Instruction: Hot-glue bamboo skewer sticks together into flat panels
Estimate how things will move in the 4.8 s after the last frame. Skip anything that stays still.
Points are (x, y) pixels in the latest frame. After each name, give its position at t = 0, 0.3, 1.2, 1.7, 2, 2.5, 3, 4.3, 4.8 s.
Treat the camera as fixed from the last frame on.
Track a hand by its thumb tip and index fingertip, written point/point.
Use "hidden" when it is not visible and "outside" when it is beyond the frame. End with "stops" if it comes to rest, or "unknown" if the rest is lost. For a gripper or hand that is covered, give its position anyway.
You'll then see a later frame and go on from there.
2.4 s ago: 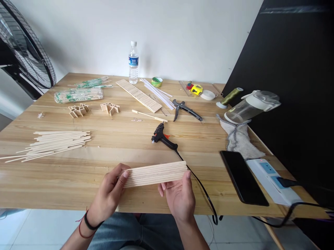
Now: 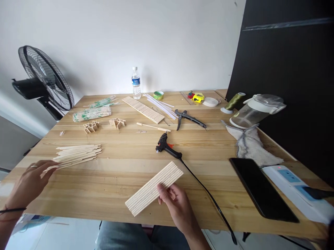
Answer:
short bamboo skewer panel: (154, 188) (149, 181) (137, 180) stops
single bamboo skewer: hidden (71, 166) (120, 184) (159, 187) (148, 186) (145, 185) stops
left hand: (55, 166)/(57, 165) (60, 162)/(59, 165) (107, 186)/(109, 190) (125, 203)/(129, 188) (124, 201)/(129, 193) (124, 200)/(129, 200) (124, 200)/(129, 202) (122, 201)/(130, 203) (124, 203)/(130, 203)
right hand: (158, 183)/(158, 195) (152, 181)/(154, 190) (128, 196)/(130, 192) (174, 169)/(172, 177) (159, 167)/(162, 172) (151, 169)/(161, 164) (156, 173)/(158, 164) (163, 165)/(158, 165) (172, 159)/(167, 158)

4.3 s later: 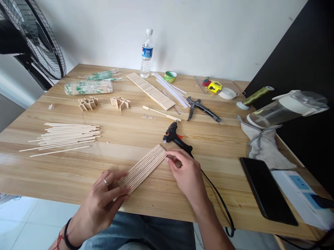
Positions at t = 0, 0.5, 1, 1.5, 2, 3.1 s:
black hot glue gun: (175, 138) (175, 138) (174, 136) (183, 165) (163, 205) (196, 178)
right hand: (169, 157)/(164, 155) (183, 151)/(176, 149) (177, 142)/(175, 135) (181, 174)/(181, 162) (156, 207)/(159, 213) (186, 180)/(187, 180)

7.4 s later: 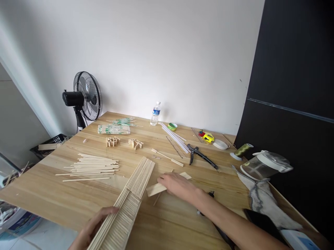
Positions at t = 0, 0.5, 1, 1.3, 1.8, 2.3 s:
short bamboo skewer panel: (168, 183) (186, 169) (148, 242) (147, 242) (146, 240) (146, 240)
long slatted bamboo panel: (128, 199) (143, 201) (146, 203) stops
left hand: outside/(112, 211) (128, 234)/(137, 212) (135, 242)/(141, 216) (135, 238)/(139, 214) (140, 242)/(142, 215) (141, 241)/(142, 214)
right hand: (168, 183)/(163, 188) (185, 168)/(170, 165) outside outside/(136, 235) (144, 246)/(133, 227) (156, 239)/(136, 212)

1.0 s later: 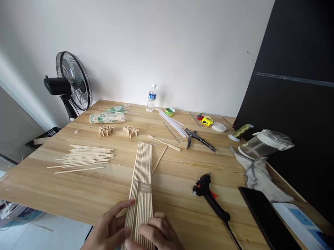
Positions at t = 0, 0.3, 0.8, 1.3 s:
left hand: (129, 226)/(136, 201) (130, 222)/(135, 200) (135, 226)/(138, 200) (137, 225)/(137, 200)
right hand: (132, 241)/(128, 236) (140, 238)/(131, 220) (140, 228)/(129, 212) (152, 220)/(131, 199)

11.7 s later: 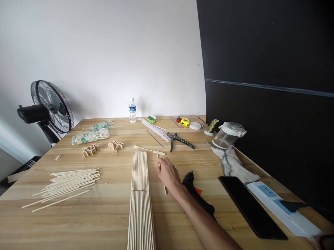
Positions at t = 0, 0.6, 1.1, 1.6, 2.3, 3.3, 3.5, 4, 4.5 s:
short bamboo skewer panel: hidden hidden (141, 209) (142, 207) (134, 206) (119, 195) (120, 195) stops
single bamboo skewer: (162, 175) (165, 169) (168, 169) stops
black hot glue gun: (195, 191) (195, 191) (196, 193) (196, 192) (201, 192) (156, 180) stops
right hand: (161, 168)/(157, 164) (159, 163)/(155, 161) (203, 198)/(203, 189) (195, 199)/(196, 190) (194, 195)/(193, 194) (148, 181)/(148, 187) (148, 182)/(149, 190) (147, 181)/(149, 189) (148, 180)/(148, 186)

